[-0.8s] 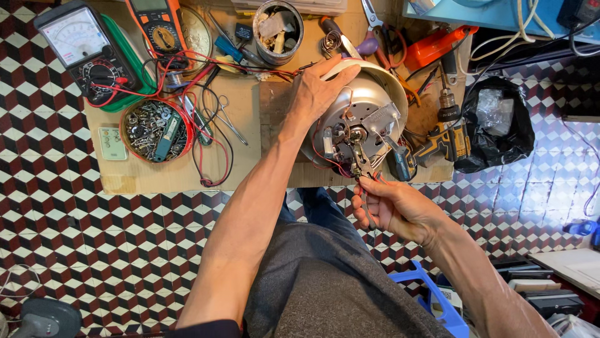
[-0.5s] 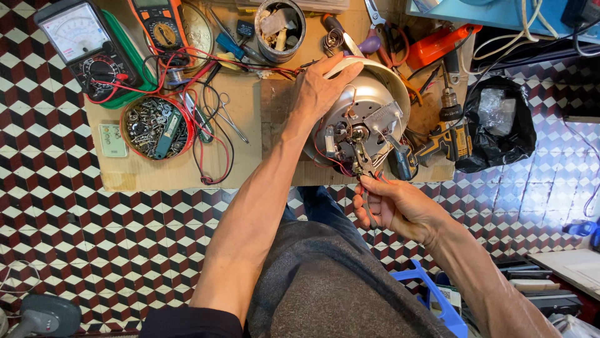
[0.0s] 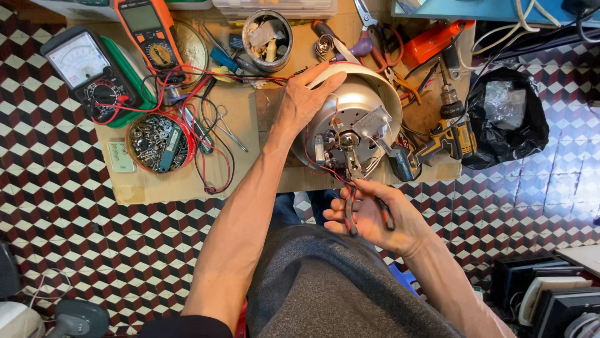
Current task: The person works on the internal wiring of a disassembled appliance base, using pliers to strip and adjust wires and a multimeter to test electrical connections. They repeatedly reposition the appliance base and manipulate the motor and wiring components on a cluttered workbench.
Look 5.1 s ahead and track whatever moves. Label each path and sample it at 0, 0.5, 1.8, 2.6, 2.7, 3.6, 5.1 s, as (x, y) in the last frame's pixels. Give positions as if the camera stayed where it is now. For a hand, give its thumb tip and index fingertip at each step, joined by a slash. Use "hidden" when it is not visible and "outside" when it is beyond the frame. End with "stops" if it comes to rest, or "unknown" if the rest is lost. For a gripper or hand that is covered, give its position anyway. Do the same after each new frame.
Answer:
left hand: (340, 80)/(326, 63) (336, 79)/(321, 66) (334, 81)/(320, 69) (336, 82)/(323, 71) (336, 82)/(323, 71) (343, 74)/(336, 72) (342, 71)/(324, 61)
right hand: (359, 179)/(347, 194) (352, 177)/(341, 190) (352, 188)/(331, 196) (351, 181)/(331, 189) (352, 177)/(335, 190) (350, 180)/(347, 198) (355, 179)/(346, 197)

